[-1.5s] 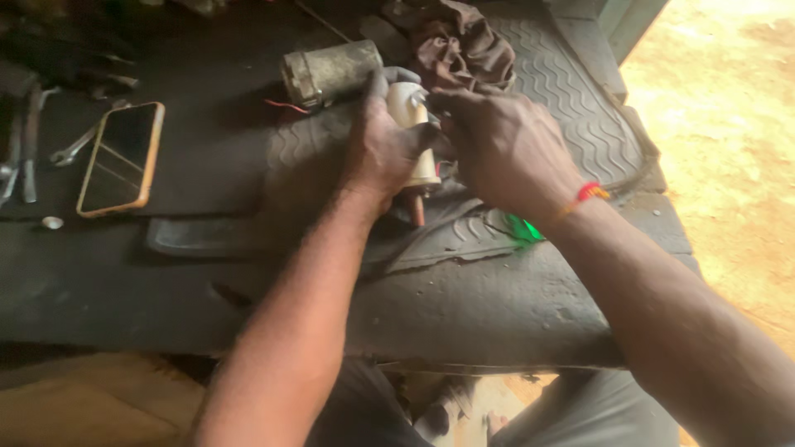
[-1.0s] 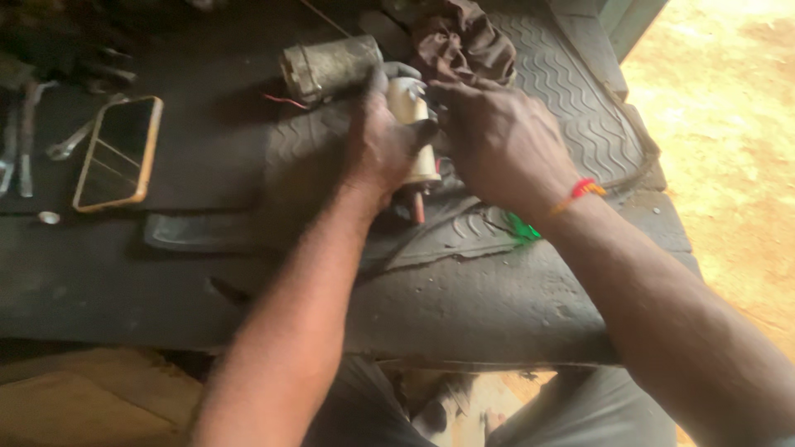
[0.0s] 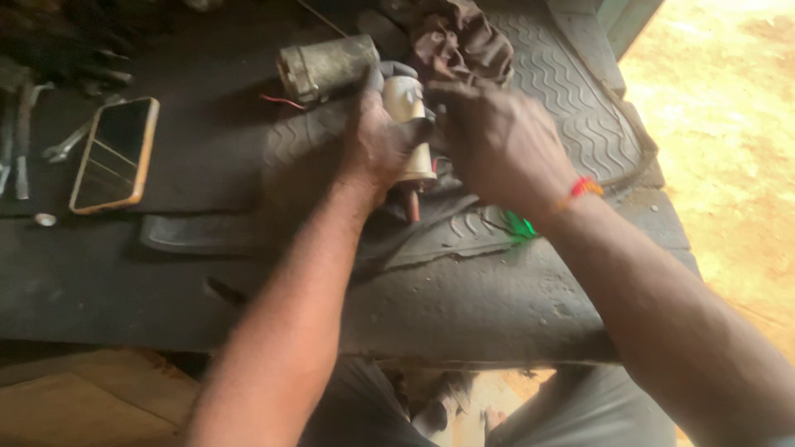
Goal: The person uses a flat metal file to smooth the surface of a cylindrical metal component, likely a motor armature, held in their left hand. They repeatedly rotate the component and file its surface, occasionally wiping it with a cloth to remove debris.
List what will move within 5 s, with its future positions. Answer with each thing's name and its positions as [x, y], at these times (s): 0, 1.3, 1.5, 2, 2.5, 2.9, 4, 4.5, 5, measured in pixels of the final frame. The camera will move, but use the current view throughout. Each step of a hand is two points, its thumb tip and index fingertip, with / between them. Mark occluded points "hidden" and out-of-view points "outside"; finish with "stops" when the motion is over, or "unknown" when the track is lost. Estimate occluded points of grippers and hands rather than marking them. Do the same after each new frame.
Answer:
silver metal cylinder with shaft: [409, 130] [401, 134] [402, 130] [404, 129] [402, 126] [397, 127] [398, 121] [387, 104] [388, 103]
flat metal file blade: [425, 98] [413, 86] [415, 102] [487, 131] [557, 160] [565, 168] [558, 154] [559, 146] [564, 147]
left hand: [438, 118]/[414, 76] [382, 65]/[395, 76] [379, 64]/[382, 60] [385, 58]/[403, 72] [391, 70]/[391, 67] [476, 332]/[469, 326] [425, 273]/[420, 274] [445, 304]/[447, 300] [469, 358]/[471, 345]
right hand: [447, 122]/[438, 98] [430, 110]/[427, 94] [438, 127]/[419, 92] [469, 115]/[449, 96] [390, 179]/[400, 95] [387, 179]/[401, 109] [383, 166]/[398, 101] [377, 156]/[390, 84] [377, 158]/[392, 81]

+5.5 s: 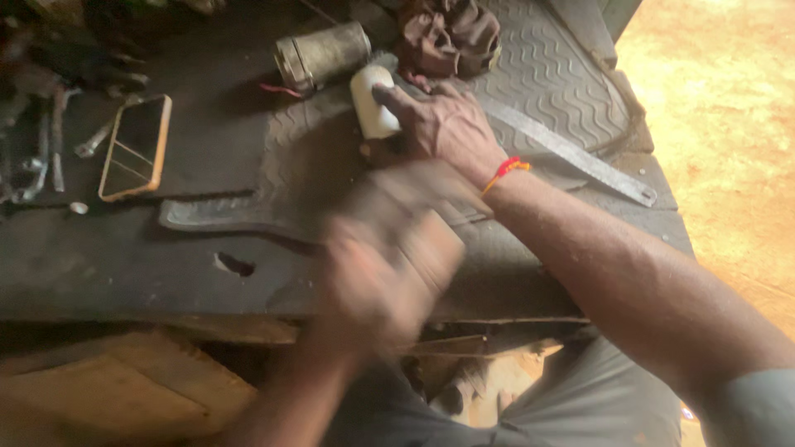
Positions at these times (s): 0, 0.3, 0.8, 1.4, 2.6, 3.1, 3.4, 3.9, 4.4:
silver metal cylinder with shaft: [375, 103] [380, 111] [389, 103] [383, 119] [376, 119] stops
flat metal file blade: [540, 134] [592, 160] [490, 56] [399, 92] [389, 79] [389, 80] [389, 81] [400, 94] [396, 91]
left hand: [433, 237]/[440, 222] [379, 75]/[330, 64] [407, 89]/[374, 48] [396, 107]/[378, 69] [391, 106]/[373, 76] stops
right hand: [361, 151]/[371, 83] [406, 99]/[417, 64] [481, 68]/[472, 42] [417, 114]/[403, 89] [395, 96]/[387, 72] [400, 99]/[394, 79] [399, 99]/[393, 79] [390, 104]/[387, 84] [396, 101]/[391, 77]

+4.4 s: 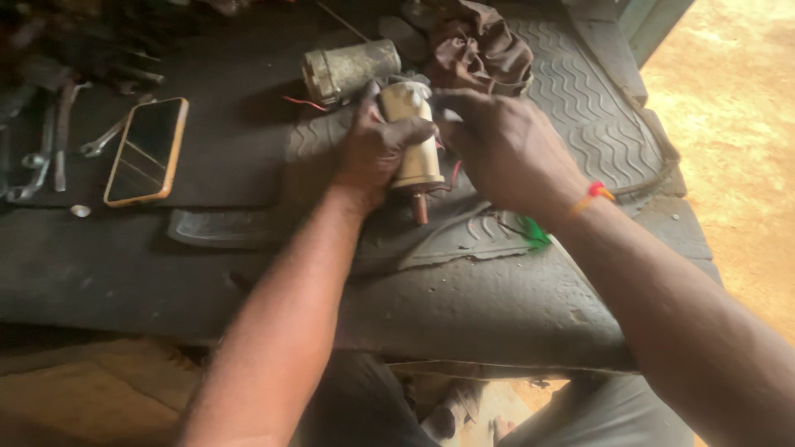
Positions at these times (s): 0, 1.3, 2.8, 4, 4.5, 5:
flat metal file blade: [446, 113] [432, 127] [431, 114] [443, 110] [451, 120] [461, 108]
left hand: [428, 125]/[414, 92] [391, 85]/[410, 80] [390, 85]/[407, 80] [383, 78]/[412, 87] [389, 85]/[409, 84] [394, 86]/[415, 79]
right hand: [447, 124]/[439, 97] [450, 145]/[428, 120] [443, 125]/[429, 111] [462, 126]/[450, 106] [459, 132]/[443, 106] [452, 120]/[442, 94]

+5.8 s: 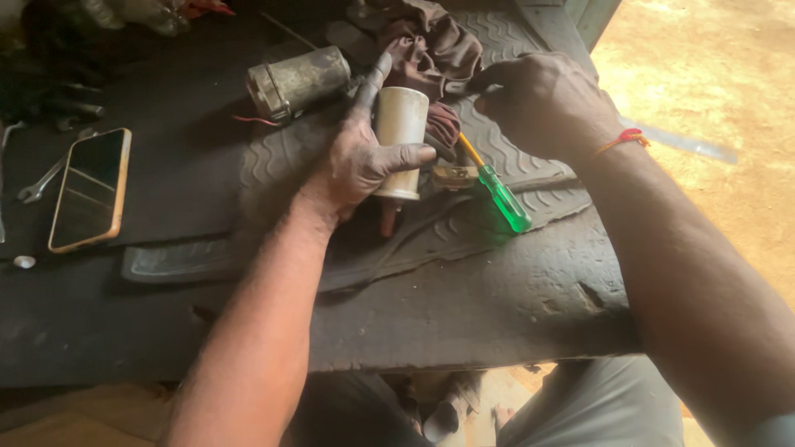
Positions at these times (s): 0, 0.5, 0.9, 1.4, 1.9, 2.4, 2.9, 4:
silver metal cylinder with shaft: [400, 142] [417, 145] [412, 143] [304, 75] [369, 120] [421, 167] [405, 142] [397, 121]
flat metal file blade: [634, 128] [595, 31] [548, 88] [495, 33] [444, 91] [438, 95] hidden [444, 132]
green-handled screwdriver: [497, 190] [497, 190] [497, 190] [497, 190] [522, 175] [540, 171] [529, 142] [529, 142]
left hand: [433, 158]/[393, 48] [442, 171]/[414, 85] [446, 207]/[389, 89] [322, 109]/[277, 69] [365, 165]/[365, 74] [410, 192]/[397, 134] [399, 125]/[350, 71] [418, 52]/[387, 54]
right hand: [486, 98]/[477, 91] [612, 21]/[605, 18] [542, 51]/[545, 42] [502, 79]/[508, 82] [497, 135]/[498, 113] [503, 144]/[501, 116] [525, 72]/[526, 69] [448, 142]/[435, 110]

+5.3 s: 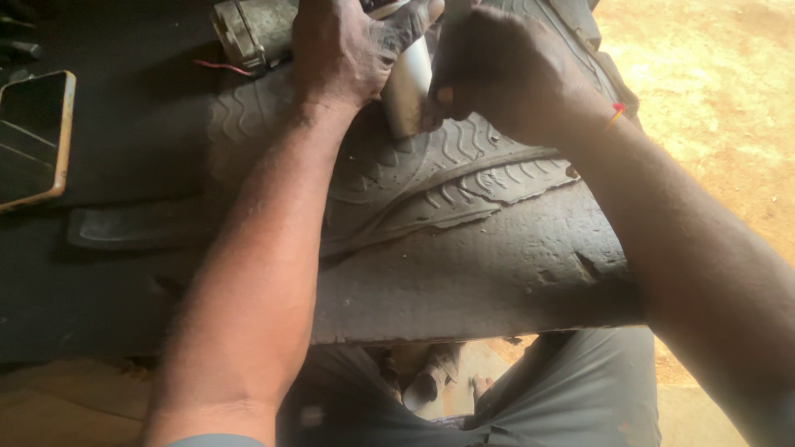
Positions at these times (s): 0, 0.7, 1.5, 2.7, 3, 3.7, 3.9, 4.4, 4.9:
flat metal file blade: [447, 43] [444, 42] [428, 38] [440, 34] [439, 38] [433, 37] [438, 35] [435, 33] [429, 36]
left hand: [439, 3]/outside [441, 4]/[388, 3] outside/[374, 0] outside outside outside outside outside outside
right hand: [443, 92]/[444, 91] [441, 76]/[441, 65] [418, 90]/[431, 59] [428, 97]/[439, 79] [432, 97]/[438, 78] [426, 92]/[435, 69] [429, 88]/[435, 70] [428, 83]/[434, 62] [422, 81]/[424, 64]

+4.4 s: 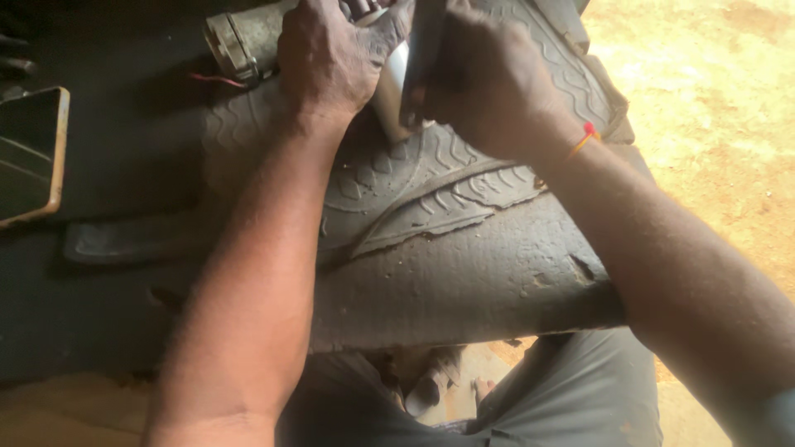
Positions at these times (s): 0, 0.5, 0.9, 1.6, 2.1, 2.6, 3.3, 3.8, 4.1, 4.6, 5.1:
flat metal file blade: [424, 43] [417, 47] [421, 35] [429, 46] [426, 45] [430, 43] [421, 45] [423, 48] [421, 51] [420, 52] [441, 42]
left hand: outside/[367, 6] [413, 6]/[365, 11] [412, 1]/[364, 15] [414, 9]/[357, 2] [412, 7]/[364, 4] [418, 31]/[369, 4] stops
right hand: [418, 92]/[423, 72] [411, 90]/[414, 73] [408, 88]/[411, 70] [424, 96]/[428, 70] [422, 101]/[426, 74] [437, 74]/[434, 75] [420, 77]/[417, 65] [430, 94]/[422, 84] [426, 97]/[419, 77] [425, 103]/[428, 84] [441, 79]/[439, 61]

